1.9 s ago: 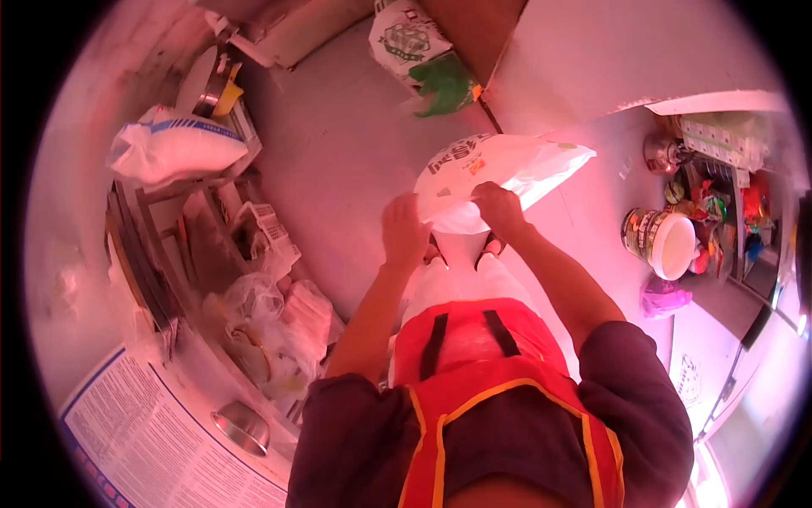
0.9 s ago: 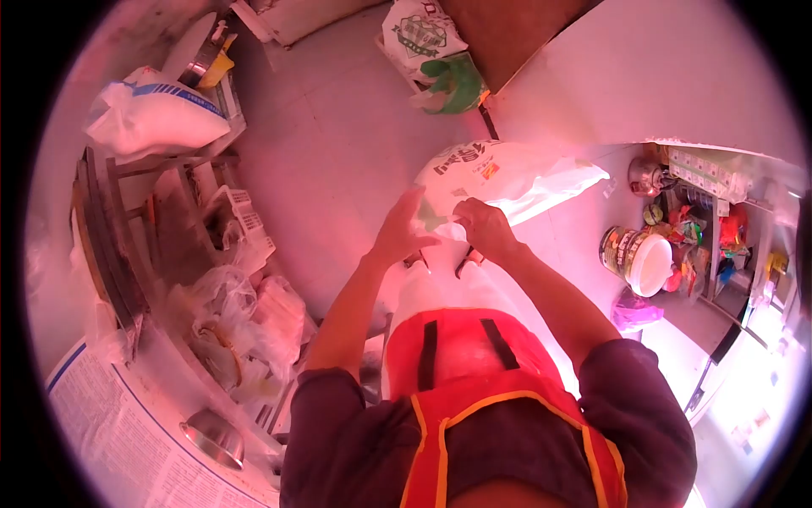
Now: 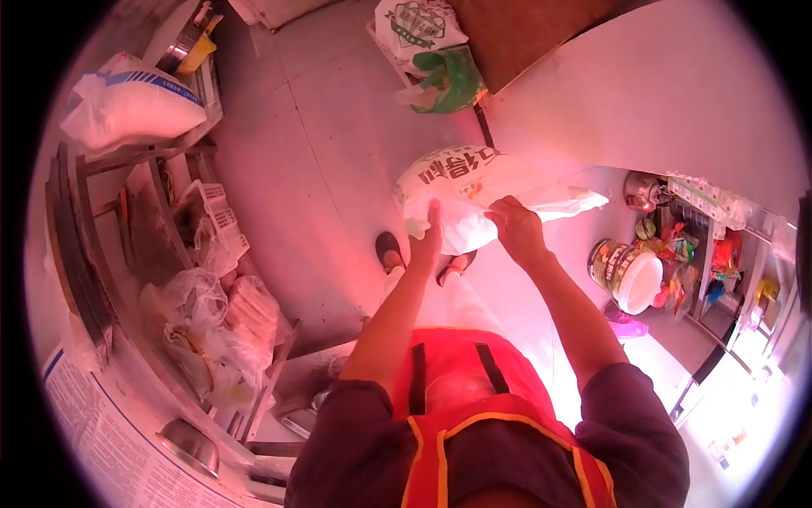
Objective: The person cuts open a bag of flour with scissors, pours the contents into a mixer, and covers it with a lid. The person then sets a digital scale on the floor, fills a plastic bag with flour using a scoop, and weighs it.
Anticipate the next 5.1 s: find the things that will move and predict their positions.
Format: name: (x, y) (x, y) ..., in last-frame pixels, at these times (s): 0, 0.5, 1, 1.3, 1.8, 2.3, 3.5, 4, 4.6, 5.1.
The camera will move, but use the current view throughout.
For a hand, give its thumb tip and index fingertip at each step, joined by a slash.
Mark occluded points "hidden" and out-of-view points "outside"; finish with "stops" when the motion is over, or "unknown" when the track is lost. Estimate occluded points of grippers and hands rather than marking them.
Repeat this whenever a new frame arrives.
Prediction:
large white flour sack with green print: (476, 190) (486, 184) (497, 189) (495, 190) (476, 191) (455, 191) (459, 184) (444, 177) (468, 197) (499, 209)
left hand: (436, 204)/(434, 204) (502, 219)/(503, 188) (502, 215)/(498, 207) (499, 207)/(493, 206) (483, 211)/(475, 214) (484, 219)/(478, 218) (512, 214)/(491, 176) (513, 212)/(484, 169) (425, 209)/(411, 207) (482, 239)/(461, 236)
right hand: (494, 220)/(491, 211) (496, 225)/(491, 219) (571, 224)/(600, 189) (558, 220)/(561, 180) (535, 200)/(534, 196) (513, 204)/(512, 204) (489, 219)/(491, 176) (480, 196)/(487, 181) (494, 215)/(495, 199) (571, 211)/(570, 212)

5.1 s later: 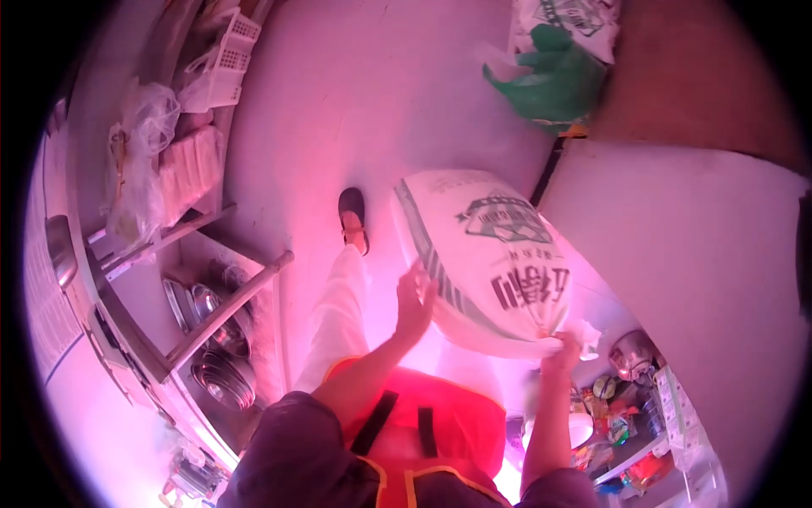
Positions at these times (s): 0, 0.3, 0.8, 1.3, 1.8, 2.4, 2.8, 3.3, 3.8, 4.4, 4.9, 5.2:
large white flour sack with green print: (488, 264) (481, 256) (485, 255) (482, 253) (461, 282) (374, 311) (113, 110) hidden hidden hidden hidden hidden
left hand: (437, 283)/(418, 259) (398, 215)/(397, 215) (397, 201)/(400, 213) (397, 202)/(400, 216) (361, 234)/(363, 244) (314, 265)/(313, 247) (132, 168)/(150, 164) (102, 161)/(113, 156) unknown
right hand: (561, 336)/(559, 335) (570, 311)/(569, 314) (571, 310)/(568, 303) (573, 322)/(567, 323) (563, 364)/(561, 366) outside unknown

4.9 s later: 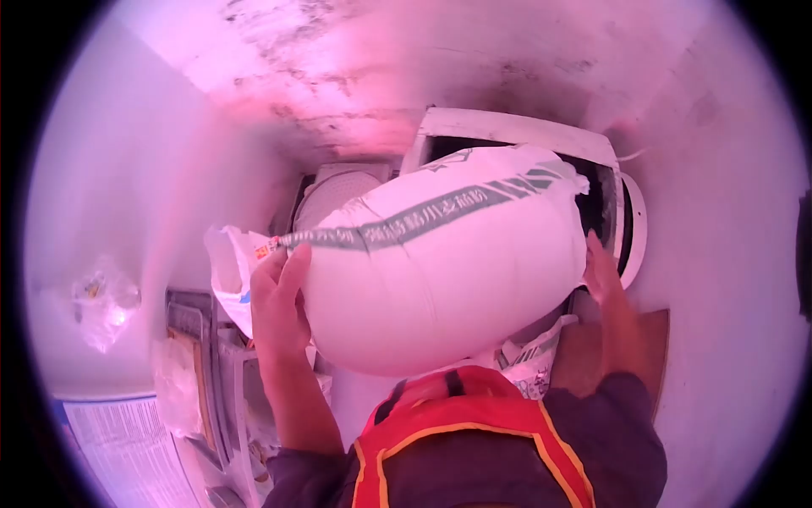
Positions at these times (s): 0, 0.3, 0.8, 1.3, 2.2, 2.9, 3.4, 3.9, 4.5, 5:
large white flour sack with green print: (438, 260) (460, 240) (440, 211) (442, 209) (426, 247) (400, 264) (368, 272) (372, 277) (403, 247) (363, 250)
left hand: (300, 248)/(317, 251) (385, 127)/(385, 142) (379, 80)/(375, 88) (430, 83)/(425, 91) (424, 142)/(395, 154) (413, 178)/(400, 175) (356, 150)/(339, 142) (343, 165)/(344, 156) (318, 318)/(323, 311) (316, 322)/(322, 322)
right hand: (587, 234)/(565, 240) (554, 302)/(534, 301) (541, 234)/(531, 239) (540, 240)/(535, 242) (548, 259)/(554, 256) (433, 145)/(439, 160) (388, 131)/(391, 123) (355, 138)/(354, 144) (430, 101)/(445, 108) (431, 93)/(435, 107)

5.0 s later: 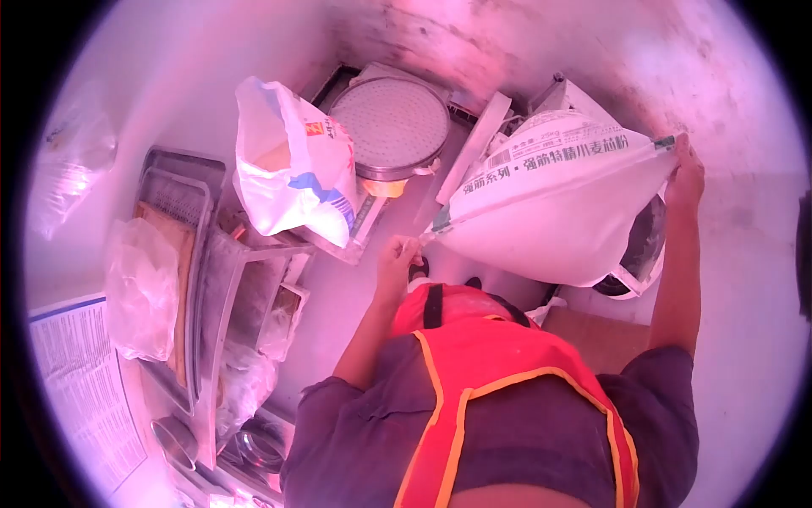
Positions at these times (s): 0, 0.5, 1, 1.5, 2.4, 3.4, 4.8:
large white flour sack with green print: (558, 197) (561, 195) (654, 219) (724, 236) (777, 200) (711, 149) (669, 131)
left hand: (414, 243)/(417, 244) (428, 203)/(454, 197) (560, 168)/(574, 210) (725, 156)/(721, 204) unknown
right hand: (683, 133)/(668, 134) (687, 137)/(669, 134) (731, 190)/(726, 200) (765, 207)/(759, 224) unknown

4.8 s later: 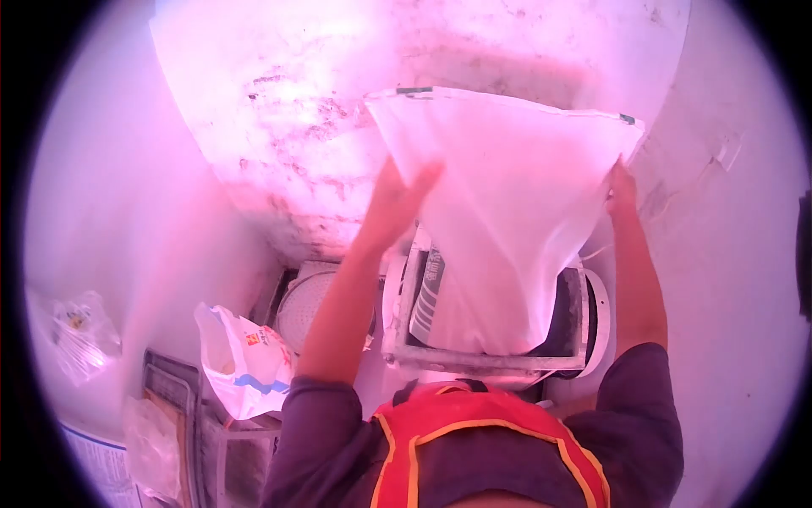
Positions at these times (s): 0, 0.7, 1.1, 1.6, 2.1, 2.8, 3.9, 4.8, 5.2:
large white flour sack with green print: (501, 210) (508, 221) (516, 221) (508, 225) (521, 224) (521, 267) (553, 289) (556, 257) (564, 256)
left hand: (436, 160)/(424, 143) (434, 151)/(425, 158) (432, 152)/(436, 149) (442, 212)/(421, 177) (489, 233)/(486, 224) (532, 266)/(527, 245) (470, 294)/(478, 307) (501, 317)/(506, 310) (493, 262)/(512, 255)
right hand: (613, 157)/(605, 161) (611, 169)/(606, 175) (618, 129)/(624, 112) (612, 129)/(633, 114) (544, 250)/(548, 238) (523, 273)/(533, 255) (627, 273)/(620, 273) (548, 242)/(557, 228) (555, 239)/(563, 225)

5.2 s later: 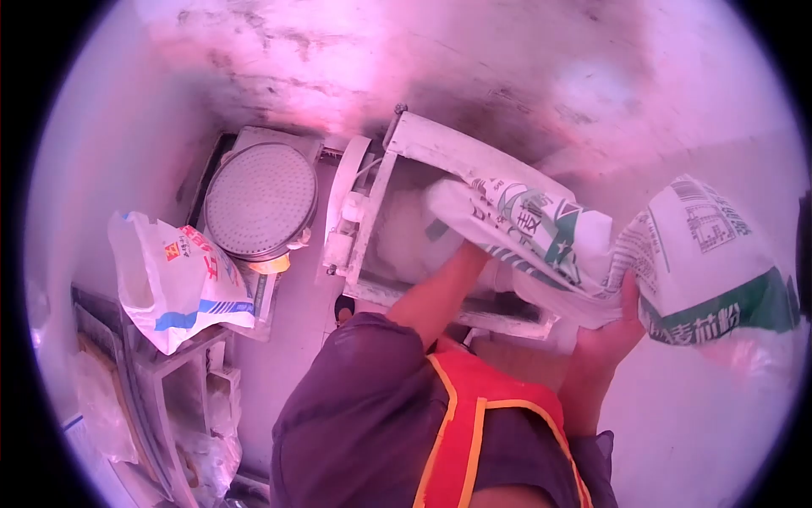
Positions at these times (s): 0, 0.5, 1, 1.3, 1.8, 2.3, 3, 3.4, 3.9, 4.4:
large white flour sack with green print: (596, 254) (607, 258) (604, 235) (609, 250) (623, 221) (652, 232) (669, 238) (661, 267) (657, 271) (685, 273)
left hand: (490, 197)/(514, 196) (465, 247)/(476, 248) (504, 237)/(486, 201) (618, 206)/(609, 172) (552, 105)/(525, 86) (566, 65)/(544, 47) outside outside/(595, 3) outside unknown
right hand: (629, 276)/(639, 253) (694, 288)/(703, 269) (702, 203)/(700, 184) (720, 225)/(696, 202) (732, 231)/(732, 228) (757, 254)/(746, 237) (771, 261)/(765, 251) (768, 275)/(778, 266) (762, 279)/(772, 270) (762, 303)/(768, 294)

